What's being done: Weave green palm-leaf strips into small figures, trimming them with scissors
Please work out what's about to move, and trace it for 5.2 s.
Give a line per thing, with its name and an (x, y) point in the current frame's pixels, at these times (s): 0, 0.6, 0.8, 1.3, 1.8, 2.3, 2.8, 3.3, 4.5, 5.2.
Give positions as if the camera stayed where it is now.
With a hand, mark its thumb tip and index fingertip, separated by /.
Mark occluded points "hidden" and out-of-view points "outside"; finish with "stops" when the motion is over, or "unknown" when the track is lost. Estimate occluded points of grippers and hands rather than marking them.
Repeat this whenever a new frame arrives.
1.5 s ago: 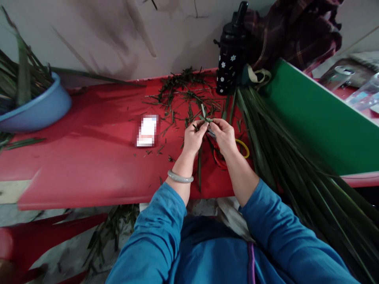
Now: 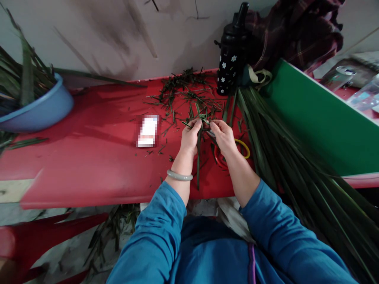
woven green palm-leaf figure: (201, 119) (199, 119) (199, 119) (205, 119) (205, 119) (200, 119) (184, 116) (184, 114) (193, 117) (192, 114)
left hand: (201, 119)/(202, 122) (197, 117)/(200, 121) (197, 117)/(201, 121) (204, 121)/(205, 124) (205, 122)/(206, 122) (197, 119)/(199, 121) (183, 115)/(186, 118) (184, 115)/(185, 117) (196, 122)/(194, 116) (194, 122)/(192, 117)
right hand: (211, 122)/(208, 124) (207, 128)/(205, 125) (207, 128)/(205, 126) (213, 124)/(211, 123) (215, 122)/(213, 121) (211, 128)/(207, 126) (231, 121)/(229, 110) (229, 148)/(225, 144) (229, 163)/(226, 143) (238, 148)/(223, 144)

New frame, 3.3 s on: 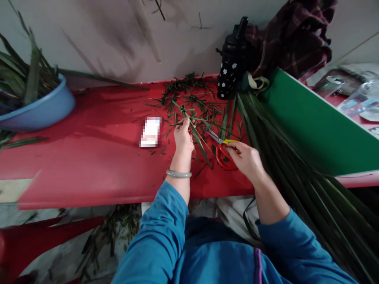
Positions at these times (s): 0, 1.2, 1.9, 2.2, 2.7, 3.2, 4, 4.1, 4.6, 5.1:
woven green palm-leaf figure: (187, 116) (196, 119) (196, 116) (192, 114) (194, 115) (199, 116) (198, 116) (198, 116) (204, 117) (203, 117)
scissors with red and yellow handles: (225, 146) (233, 147) (227, 143) (225, 148) (227, 147) (229, 146) (228, 147) stops
left hand: (188, 117)/(188, 119) (199, 123)/(197, 118) (198, 124)/(196, 119) (195, 122)/(192, 124) (195, 121)/(193, 124) (198, 122)/(196, 125) (198, 122)/(197, 125) (199, 122)/(198, 125) (205, 126)/(203, 129) (203, 126)/(200, 130)
right hand: (230, 148)/(226, 145) (231, 162)/(228, 144) (240, 148)/(225, 145) (237, 153)/(221, 152) (240, 152)/(222, 151) (241, 152)/(224, 151) (240, 153)/(224, 153) (240, 153)/(224, 154) (243, 149)/(223, 150) (243, 151)/(221, 150)

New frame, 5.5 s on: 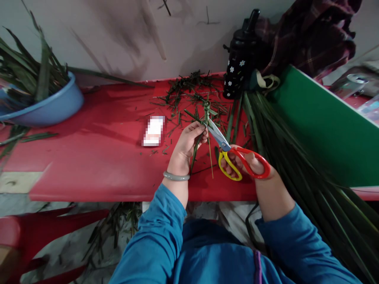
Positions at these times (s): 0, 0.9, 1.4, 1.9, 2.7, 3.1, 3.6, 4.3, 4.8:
woven green palm-leaf figure: (207, 118) (214, 120) (213, 122) (211, 120) (196, 114) (195, 113) (207, 116) (229, 131) (229, 131)
scissors with red and yellow handles: (232, 151) (233, 147) (230, 146) (229, 147) (232, 148) (246, 137) (230, 136) (227, 147) (227, 147)
left hand: (205, 128)/(202, 132) (210, 127)/(208, 127) (215, 128)/(214, 133) (209, 127)/(209, 132) (196, 120)/(196, 123) (197, 120)/(197, 122) (208, 123)/(208, 125) (222, 136)/(227, 137) (223, 135)/(222, 135)
right hand: (249, 153)/(225, 152) (247, 150)/(227, 147) (237, 151)/(224, 145) (239, 152)/(224, 148) (244, 155)/(225, 148) (242, 141)/(240, 130) (225, 150)/(225, 140) (232, 142)/(232, 136) (233, 143)/(234, 142)

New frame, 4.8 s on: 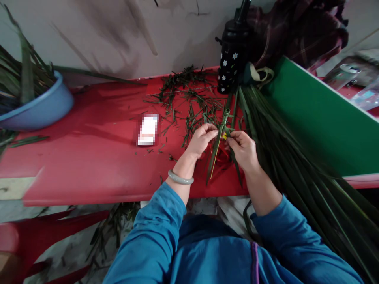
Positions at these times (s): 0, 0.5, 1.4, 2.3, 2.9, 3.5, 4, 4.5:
woven green palm-leaf figure: (223, 127) (221, 127) (210, 115) (205, 120) (212, 120) (210, 121) stops
left hand: (217, 131)/(216, 131) (217, 128)/(213, 129) (203, 121)/(202, 122) (204, 123)/(207, 123) (212, 127)/(209, 124) (208, 128)/(206, 132) (207, 127)/(206, 131) (204, 122)/(198, 134)
right hand: (227, 139)/(228, 138) (222, 142)/(224, 142) (213, 118)/(212, 118) (210, 126)/(210, 123) (214, 125)/(212, 127) (213, 127)/(209, 127) (212, 129)/(209, 130) (209, 131)/(206, 133)

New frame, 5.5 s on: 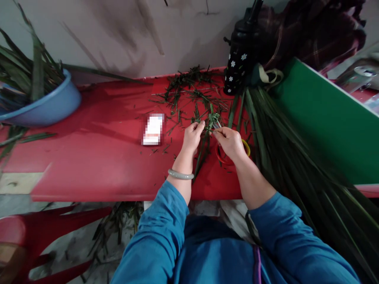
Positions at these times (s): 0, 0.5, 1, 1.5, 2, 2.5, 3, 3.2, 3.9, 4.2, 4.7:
woven green palm-leaf figure: (210, 122) (206, 116) (218, 120) (213, 117) (209, 116) (208, 118) (201, 118) (210, 119) (216, 120) (218, 119) (219, 120)
left hand: (205, 121)/(200, 132) (200, 118)/(202, 121) (212, 122)/(211, 124) (210, 123)/(211, 121) (206, 120)/(206, 124) (205, 121)/(204, 121) (208, 120)/(208, 122) (215, 124)/(215, 123) (221, 129)/(221, 130) (220, 130)/(217, 132) (222, 130)/(219, 135)
right hand: (214, 132)/(212, 135) (222, 124)/(216, 127) (215, 129)/(212, 132) (212, 136)/(209, 122) (215, 129)/(212, 125) (213, 133)/(212, 129) (214, 130)/(212, 130) (222, 125)/(219, 124) (223, 126)/(221, 125) stops

